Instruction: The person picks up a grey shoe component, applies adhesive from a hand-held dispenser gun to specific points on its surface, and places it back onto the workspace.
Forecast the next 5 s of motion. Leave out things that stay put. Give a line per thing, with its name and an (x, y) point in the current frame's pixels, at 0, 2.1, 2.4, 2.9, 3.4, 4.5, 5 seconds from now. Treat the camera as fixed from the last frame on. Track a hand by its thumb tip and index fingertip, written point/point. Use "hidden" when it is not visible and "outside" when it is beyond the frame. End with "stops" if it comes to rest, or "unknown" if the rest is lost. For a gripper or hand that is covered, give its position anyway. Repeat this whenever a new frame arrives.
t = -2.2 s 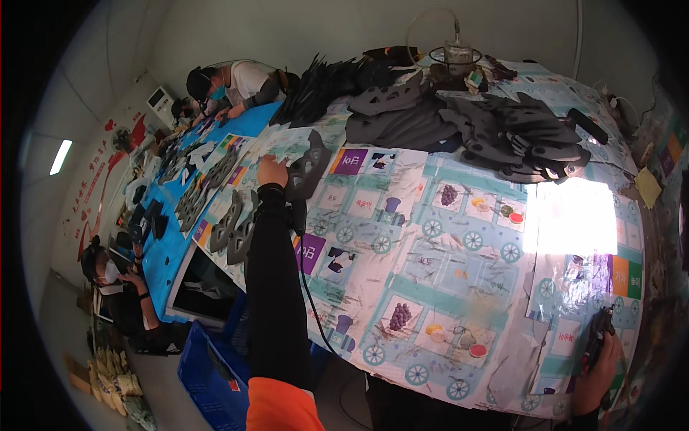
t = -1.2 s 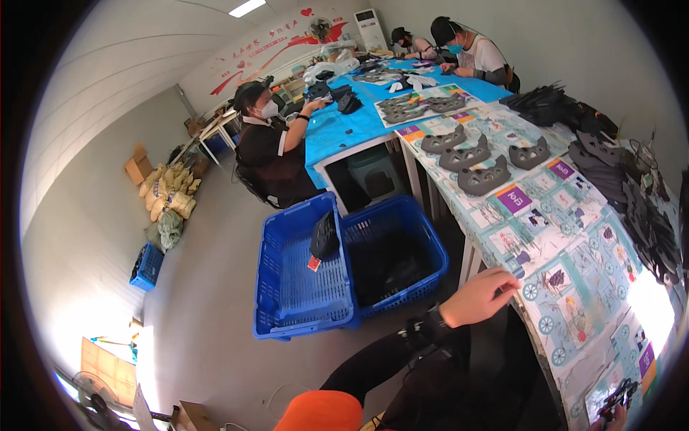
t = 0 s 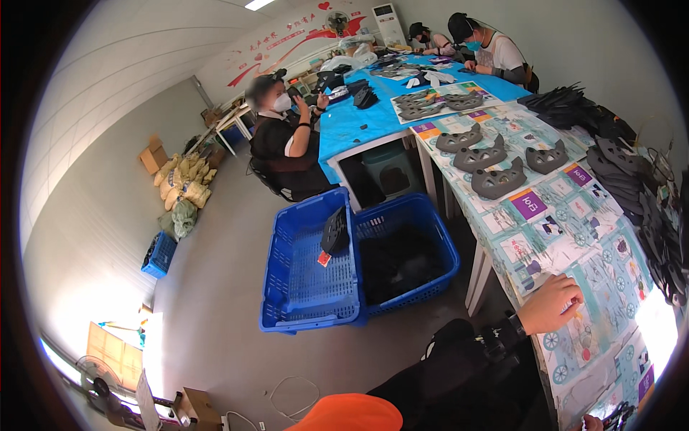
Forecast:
left hand: (574, 305)/(576, 303) (572, 301)/(577, 295) (573, 306)/(577, 301) (571, 310)/(574, 308) (519, 243)/(518, 208) (418, 279)/(391, 265) (454, 349)/(444, 312)
right hand: (584, 417)/(589, 415) (586, 412)/(589, 413) (589, 409)/(592, 408) (587, 410)/(590, 410) (582, 415)/(588, 410) (574, 430)/(576, 426) outside

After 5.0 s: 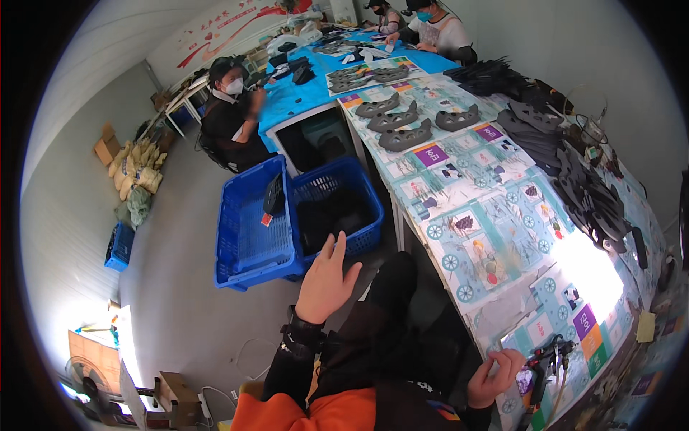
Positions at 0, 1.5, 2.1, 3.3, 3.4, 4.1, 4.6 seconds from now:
left hand: (360, 266)/(346, 233) (401, 277)/(424, 265) (381, 271)/(404, 228) (335, 206)/(325, 197) (343, 211)/(338, 201) (356, 306)/(403, 242) (349, 283)/(399, 233)
right hand: (495, 358)/(495, 356) (473, 294)/(461, 289) (410, 263)/(406, 261) (417, 255)/(413, 270) (416, 256)/(413, 271) (390, 268)/(394, 262) (400, 270)/(402, 259)

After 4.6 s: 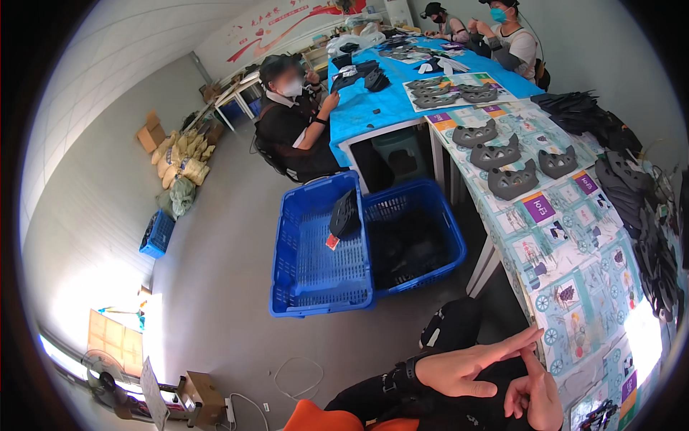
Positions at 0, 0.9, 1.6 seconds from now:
left hand: (492, 394)/(533, 327) (452, 276)/(453, 252) (471, 339)/(469, 299)
right hand: (538, 376)/(521, 345) (580, 394)/(583, 389) (573, 405)/(578, 403)

